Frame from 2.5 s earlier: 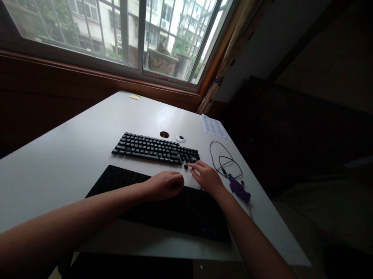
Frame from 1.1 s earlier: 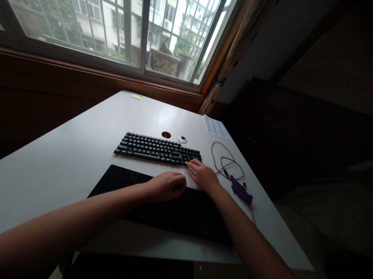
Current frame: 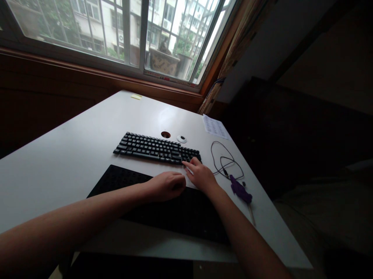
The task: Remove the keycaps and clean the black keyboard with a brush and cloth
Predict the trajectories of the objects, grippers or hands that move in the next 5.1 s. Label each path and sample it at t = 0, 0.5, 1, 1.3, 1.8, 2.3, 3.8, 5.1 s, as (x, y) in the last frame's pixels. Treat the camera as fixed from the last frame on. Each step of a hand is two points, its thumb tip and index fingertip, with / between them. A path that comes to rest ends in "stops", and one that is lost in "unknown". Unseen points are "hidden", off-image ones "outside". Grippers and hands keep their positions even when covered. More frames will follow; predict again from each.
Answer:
keycap puller with black handle: (191, 171) (193, 172) (191, 172) (190, 172) (192, 172) (193, 172) (209, 196) (216, 235)
left hand: (181, 189)/(182, 190) (181, 189)/(182, 191) (181, 189)/(182, 190) (181, 189)/(182, 190) (181, 189)/(182, 190) (181, 189)/(183, 191) (184, 184)/(185, 186) (186, 213)/(182, 214)
right hand: (187, 169)/(183, 162) (189, 170)/(185, 162) (187, 169)/(183, 162) (186, 170)/(182, 162) (188, 169)/(184, 161) (189, 170)/(185, 163) (210, 200)/(207, 193) (208, 225)/(211, 242)

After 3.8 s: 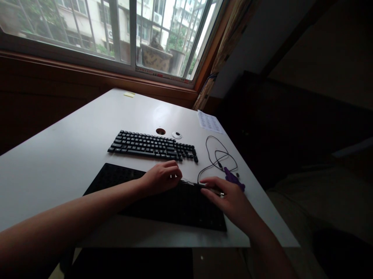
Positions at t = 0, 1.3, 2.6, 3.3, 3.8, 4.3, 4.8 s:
keycap puller with black handle: (203, 187) (211, 223) (212, 200) (206, 193) (206, 193) (209, 198) (201, 191)
small black keycap: hidden hidden (193, 198) (184, 187) (186, 188) (183, 179) (182, 180)
left hand: (179, 177)/(180, 180) (182, 204)/(178, 206) (184, 204)/(188, 193) (182, 191)/(185, 185) (182, 192)/(185, 187) (181, 185)/(184, 178) (183, 184)/(182, 179)
right hand: (204, 190)/(201, 185) (203, 214)/(207, 230) (200, 194)/(205, 211) (195, 185)/(193, 192) (196, 186)/(194, 190) (211, 184)/(204, 197) (189, 186)/(187, 185)

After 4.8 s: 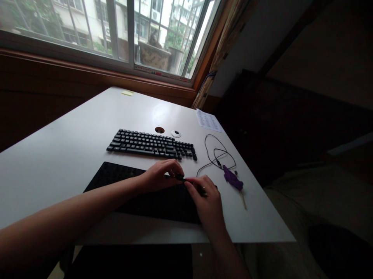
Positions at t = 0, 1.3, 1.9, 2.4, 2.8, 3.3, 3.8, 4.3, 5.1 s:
keycap puller with black handle: (200, 188) (205, 166) (192, 159) (195, 166) (191, 166) (190, 165) (190, 165) (190, 165) (228, 201)
small black keycap: (181, 177) (191, 161) (185, 157) stops
left hand: (182, 182)/(181, 177) (176, 175)/(178, 174) (175, 176)/(177, 177) stops
right hand: (188, 183)/(186, 182) (191, 163)/(193, 163) (185, 160)/(187, 160) (193, 165)/(187, 159) (191, 165)/(184, 159) (189, 164)/(183, 158) (188, 163)/(182, 157) (189, 164)/(182, 157) (230, 188)/(222, 197)

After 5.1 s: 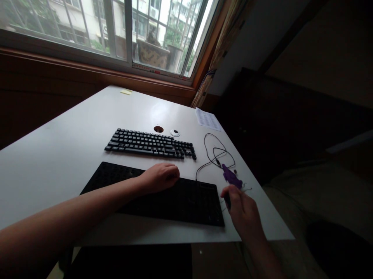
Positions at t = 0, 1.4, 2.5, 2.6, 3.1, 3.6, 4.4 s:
keycap puller with black handle: (228, 201) (227, 219) (218, 218) (217, 216) (223, 219) (223, 220) (229, 203)
right hand: (229, 188)/(222, 196) (217, 207)/(216, 220) (209, 207)/(210, 217) (209, 206)/(210, 217) (212, 208)/(212, 220) (211, 208)/(209, 221) (213, 192)/(209, 203)

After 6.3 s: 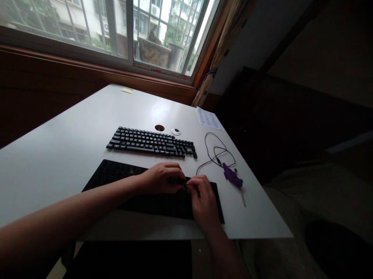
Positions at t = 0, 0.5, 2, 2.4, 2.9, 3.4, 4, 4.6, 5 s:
keycap puller with black handle: (196, 188) (199, 186) (209, 168) hidden hidden hidden (195, 167) stops
wide black keycap: (180, 181) (181, 173) (192, 161) (191, 159) (190, 160) (190, 160) (189, 159) (188, 156) (188, 155)
left hand: (181, 185)/(184, 183) (180, 177)/(183, 171) (182, 177)/(180, 169) (180, 176)/(179, 176) stops
right hand: (193, 185)/(189, 189) (196, 185)/(193, 187) (197, 166)/(196, 163) (196, 161)/(195, 160) (194, 163)/(193, 161) (196, 163)/(193, 159) (193, 167)/(189, 160) (190, 164)/(188, 157) (189, 164)/(188, 156)

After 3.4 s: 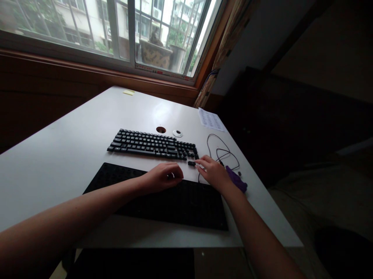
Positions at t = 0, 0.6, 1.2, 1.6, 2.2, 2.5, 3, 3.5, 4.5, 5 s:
keycap puller with black handle: hidden (197, 170) (196, 169) (196, 168) (195, 168) (195, 168) (195, 169) (196, 169) (190, 192) (206, 190)
left hand: (180, 180)/(181, 181) (181, 179)/(181, 181) (180, 180)/(181, 181) (180, 180)/(181, 181) (180, 180)/(181, 181) (180, 180)/(181, 181) (180, 180)/(181, 181) (180, 180)/(181, 182) (184, 192)/(185, 194) (184, 188)/(184, 190)
right hand: (198, 166)/(194, 162) (194, 170)/(191, 163) (192, 167)/(190, 160) (191, 167)/(189, 159) (191, 166)/(189, 159) (191, 166)/(189, 159) (191, 166)/(189, 159) (192, 167)/(189, 159) (187, 193)/(187, 198) (216, 193)/(215, 190)

